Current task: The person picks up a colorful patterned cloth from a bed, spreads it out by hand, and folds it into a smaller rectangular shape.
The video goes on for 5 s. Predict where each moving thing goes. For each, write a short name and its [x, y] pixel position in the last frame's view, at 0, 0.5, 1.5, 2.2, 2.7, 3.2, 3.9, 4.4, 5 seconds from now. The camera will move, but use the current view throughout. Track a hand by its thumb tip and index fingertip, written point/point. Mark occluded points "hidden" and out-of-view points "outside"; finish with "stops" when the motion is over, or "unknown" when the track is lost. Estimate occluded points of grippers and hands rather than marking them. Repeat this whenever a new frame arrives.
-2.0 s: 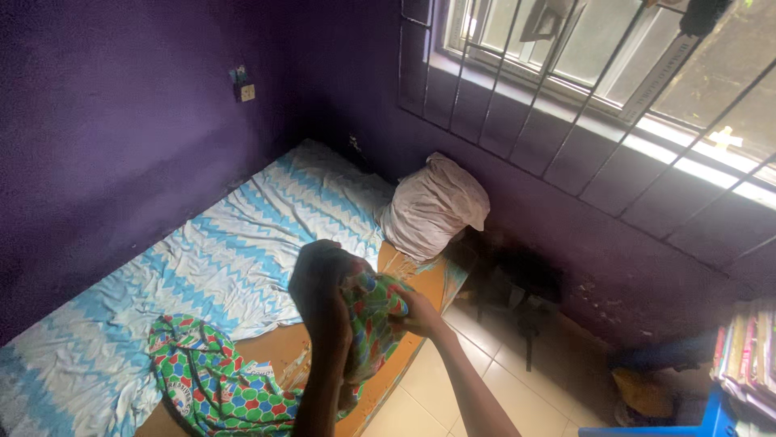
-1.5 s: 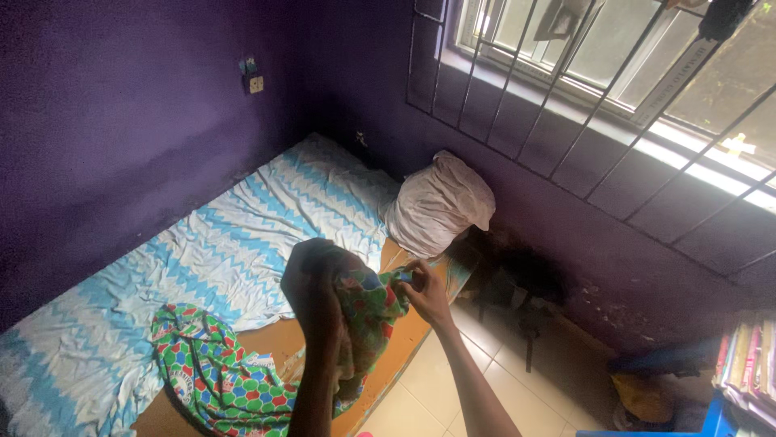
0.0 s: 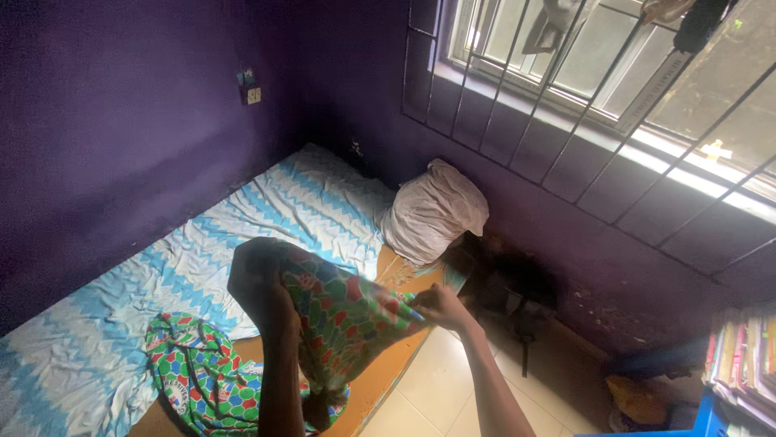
green, red and blue patterned cloth: [330, 346] [351, 331] [346, 330] [339, 328] [339, 315] [345, 314] [345, 319] [370, 365] [371, 359]
left hand: [274, 251]/[276, 247] [296, 250]/[303, 249] [262, 257]/[271, 258] [235, 251]/[227, 247] [230, 259]/[238, 257] [220, 260]/[225, 260] [234, 254]/[240, 259] [363, 264]/[362, 265] [365, 271]/[369, 265]
right hand: [415, 306]/[412, 296] [430, 275]/[425, 272] [464, 232]/[458, 234] [441, 273]/[440, 263] [463, 256]/[461, 247] [471, 251]/[467, 240] [472, 246]/[474, 252] [380, 265]/[387, 266] [392, 272]/[383, 256]

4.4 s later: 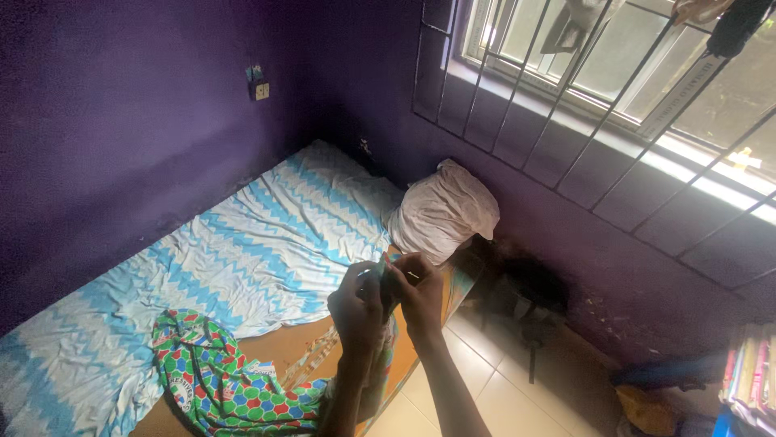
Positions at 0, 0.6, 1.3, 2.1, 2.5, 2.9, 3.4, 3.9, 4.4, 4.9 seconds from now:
green, red and blue patterned cloth: [377, 370] [379, 365] [383, 364] [358, 359] [365, 337] [378, 361] [385, 353] [377, 343] [373, 339] [392, 320]
left hand: [372, 268]/[371, 268] [374, 275]/[378, 268] [392, 280]/[387, 267] [335, 275]/[346, 277] [316, 267]/[327, 270] [362, 266]/[376, 272] [389, 313]/[394, 318] [367, 281]/[378, 274] [359, 270]/[367, 273] [394, 342]/[398, 331]
right hand: [390, 269]/[396, 270] [401, 276]/[392, 260] [398, 278]/[400, 254] [409, 301]/[408, 291] [439, 272]/[437, 270] [395, 317]/[404, 278] [433, 269]/[421, 255] [429, 273]/[398, 261] [389, 325]/[381, 308] [427, 260]/[415, 258]

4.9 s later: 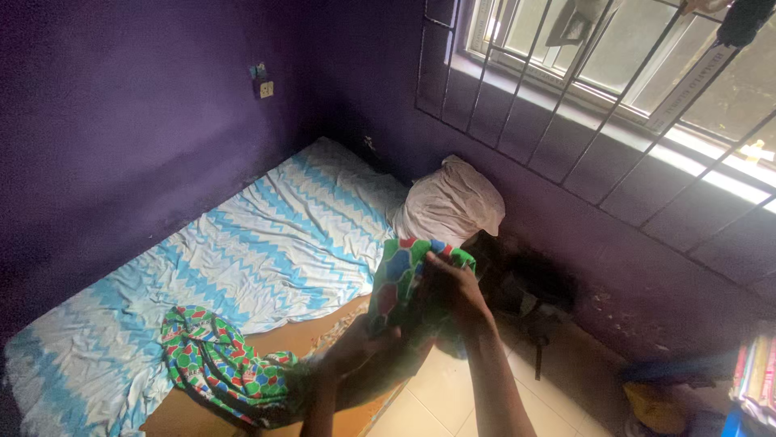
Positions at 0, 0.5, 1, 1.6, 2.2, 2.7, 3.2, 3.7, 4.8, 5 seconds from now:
green, red and blue patterned cloth: [394, 318] [389, 314] [412, 246] [391, 319] [406, 326] [396, 284] [403, 333] [404, 319] [387, 321] [377, 311]
left hand: [396, 339]/[400, 329] [382, 264]/[389, 270] [387, 190]/[399, 191] [383, 291]/[389, 291] [433, 285]/[433, 270] [385, 191]/[385, 198] [359, 252]/[397, 271] [407, 291]/[399, 291] [395, 272]/[403, 263] [367, 231]/[376, 231]
right hand: [428, 257]/[416, 255] [419, 322]/[411, 308] [403, 312]/[399, 301] [450, 252]/[443, 248] [496, 253]/[452, 248] [419, 352]/[408, 323] [424, 284]/[402, 257] [441, 253]/[413, 234] [448, 245]/[417, 242] [423, 274]/[391, 274]

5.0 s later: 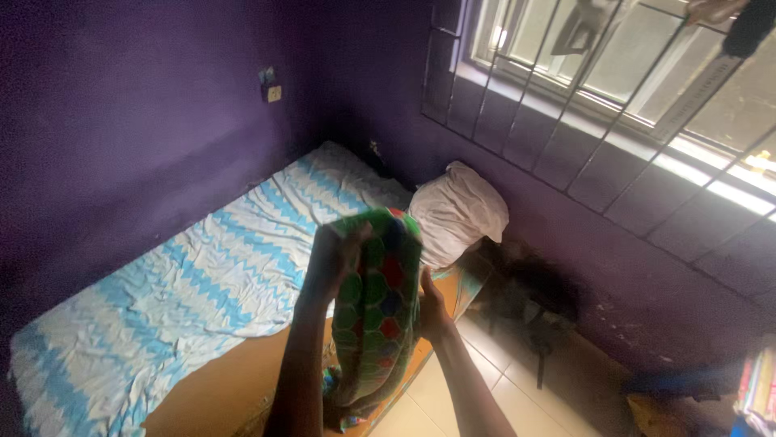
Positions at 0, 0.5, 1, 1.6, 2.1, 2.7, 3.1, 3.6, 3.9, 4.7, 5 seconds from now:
green, red and blue patterned cloth: [378, 310] [390, 316] [403, 329] [408, 326] [403, 345] [395, 331] [389, 309] [401, 325] [401, 329] [386, 315] [380, 321]
left hand: [371, 229]/[380, 230] [342, 244]/[362, 223] [416, 278]/[419, 242] [391, 304]/[401, 242] [400, 313]/[418, 268] [397, 285]/[404, 247] [369, 254]/[383, 233] [393, 336]/[415, 270] [389, 303]/[422, 260] [382, 279]/[398, 267] [379, 281]/[393, 250]
right hand: [426, 275]/[393, 274] [419, 259]/[406, 249] [425, 261]/[411, 264] [443, 267]/[423, 272] [421, 287]/[410, 287] [410, 282]/[448, 236] [399, 284]/[401, 262] [412, 283]/[408, 280] [421, 277]/[414, 271] [397, 294]/[412, 222] [395, 292]/[389, 232]

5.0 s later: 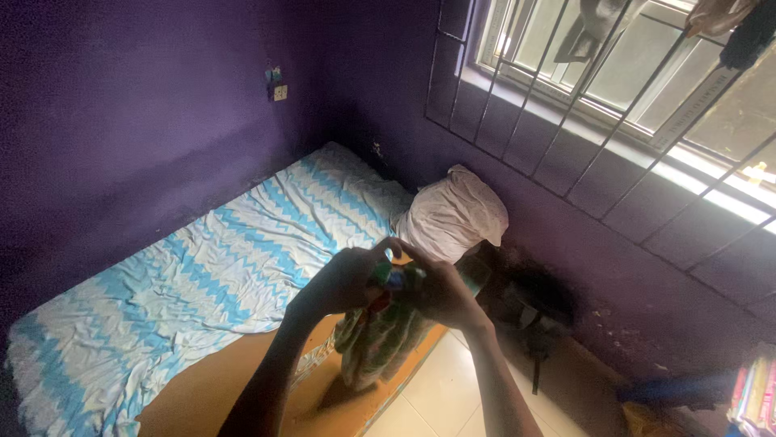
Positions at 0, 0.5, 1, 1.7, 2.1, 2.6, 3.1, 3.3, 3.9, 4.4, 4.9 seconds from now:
green, red and blue patterned cloth: [382, 325] [407, 322] [396, 324] [395, 329] [428, 352] [408, 346] [421, 324] [419, 322] [396, 346] [393, 350] [405, 337]
left hand: [382, 286]/[395, 255] [402, 290]/[398, 250] [383, 245]/[390, 237] [412, 315]/[398, 274] [396, 328]/[406, 284] [404, 308]/[409, 265] [410, 345]/[424, 285] [399, 317]/[416, 279] [382, 361]/[392, 302] [375, 349]/[381, 250] [414, 315]/[377, 226]
right hand: [398, 298]/[392, 238] [421, 269]/[417, 244] [399, 331]/[383, 245] [409, 327]/[406, 302] [418, 320]/[410, 307] [434, 314]/[419, 267] [418, 279]/[409, 254] [415, 274]/[403, 258] [399, 359]/[393, 265] [416, 324]/[402, 295] [442, 290]/[430, 281]

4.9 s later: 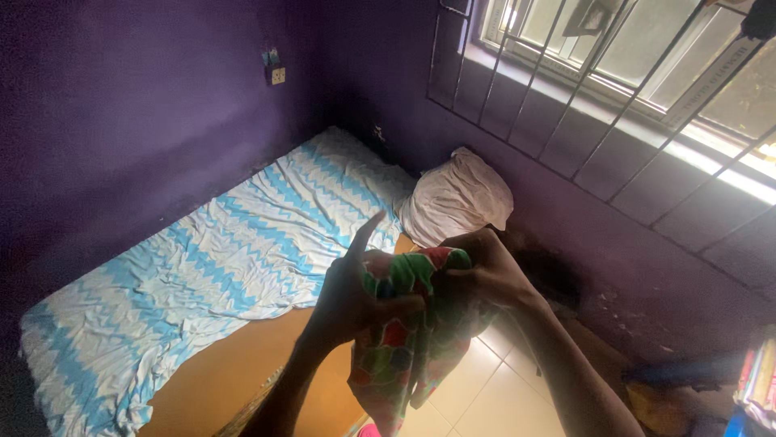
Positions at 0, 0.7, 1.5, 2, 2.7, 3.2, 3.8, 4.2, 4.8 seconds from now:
green, red and blue patterned cloth: [410, 328] [399, 309] [419, 303] [409, 337] [404, 317] [436, 345] [430, 292] [407, 300] [421, 296]
left hand: [419, 305]/[381, 215] [389, 254]/[393, 230] [412, 294]/[400, 232] [394, 284]/[396, 231] [388, 299]/[398, 262] [436, 368]/[476, 274] [413, 287]/[424, 250] [401, 288]/[397, 261] [429, 297]/[468, 241]
right hand: [447, 279]/[435, 270] [411, 323]/[393, 264] [418, 280]/[415, 243] [425, 279]/[422, 240] [428, 309]/[417, 273] [450, 262]/[437, 269] [434, 244]/[426, 246] [420, 305]/[413, 224] [448, 251]/[449, 229]

